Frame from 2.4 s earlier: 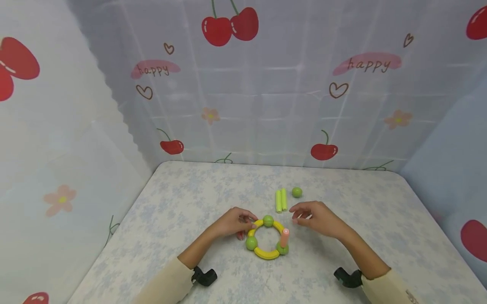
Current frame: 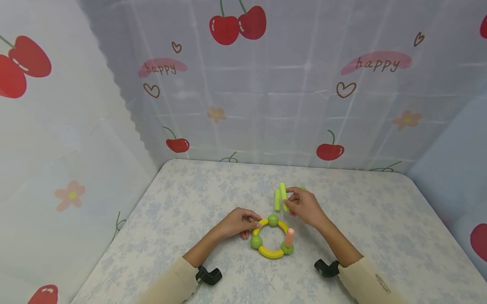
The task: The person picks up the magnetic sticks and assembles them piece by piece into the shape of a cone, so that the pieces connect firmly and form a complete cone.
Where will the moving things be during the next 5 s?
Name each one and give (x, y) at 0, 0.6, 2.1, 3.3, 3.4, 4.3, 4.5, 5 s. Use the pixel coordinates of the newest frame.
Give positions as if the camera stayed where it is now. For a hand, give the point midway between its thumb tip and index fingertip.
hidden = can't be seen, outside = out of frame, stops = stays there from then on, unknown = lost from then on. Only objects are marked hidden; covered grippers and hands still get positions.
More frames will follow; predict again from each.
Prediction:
pink magnetic stick: (290, 237) (290, 237) (290, 237) (290, 237) (290, 237) (278, 245) (273, 246) (265, 245)
light green magnetic stick: (284, 197) (280, 198) (276, 208) (275, 210) (275, 209) (281, 214) (283, 217) (289, 224)
left hand: (264, 224) (264, 223) (264, 223) (263, 233) (263, 233) (257, 231) (255, 231) (260, 225)
right hand: (286, 196) (281, 200) (277, 213) (281, 216) (281, 217) (287, 222) (290, 226) (295, 234)

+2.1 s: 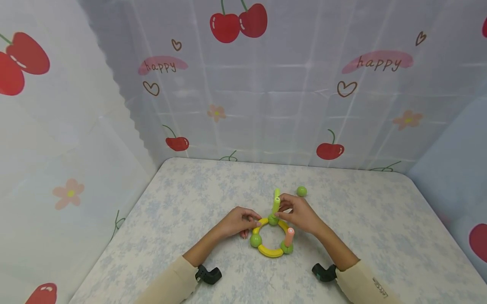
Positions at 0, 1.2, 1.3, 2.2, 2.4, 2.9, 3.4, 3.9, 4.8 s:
pink magnetic stick: (289, 236) (289, 236) (289, 236) (277, 244) (273, 245) (264, 245) (259, 238) (255, 233) (255, 233)
light green magnetic stick: (275, 207) (275, 209) (275, 208) (281, 213) (283, 216) (289, 223) (293, 235) (290, 241) (290, 241)
left hand: (264, 222) (263, 232) (263, 232) (256, 231) (255, 231) (259, 225) (269, 221) (270, 221) (261, 228)
right hand: (277, 212) (281, 216) (280, 216) (287, 222) (290, 225) (295, 233) (298, 241) (299, 240) (284, 202)

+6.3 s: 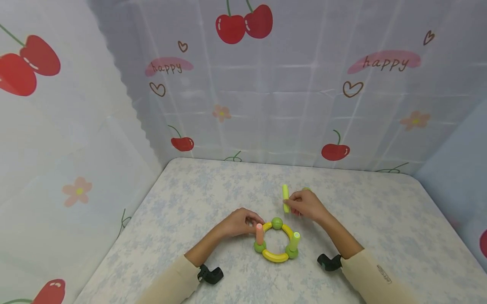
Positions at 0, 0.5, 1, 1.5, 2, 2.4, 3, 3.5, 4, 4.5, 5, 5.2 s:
light green magnetic stick: (285, 198) (284, 201) (279, 207) (279, 213) stops
green magnetic ball: (307, 191) (307, 191) (307, 191) (307, 191) (307, 192) (307, 193) (305, 198) (298, 197) (288, 195) (281, 202) stops
right hand: (288, 205) (286, 208) (281, 215) (282, 219) (299, 196) (308, 190) (304, 198) (298, 198) (289, 196) (282, 203) stops

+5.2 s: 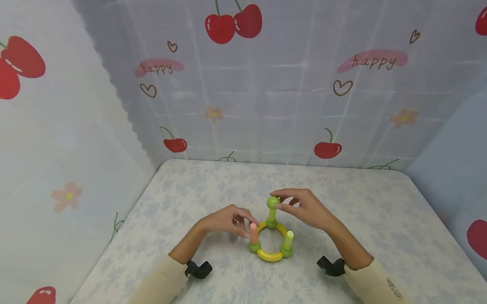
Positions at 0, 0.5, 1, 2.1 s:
green magnetic ball: (273, 203) (270, 210) (269, 215) (269, 216)
right hand: (275, 202) (273, 209) (272, 215) (284, 237)

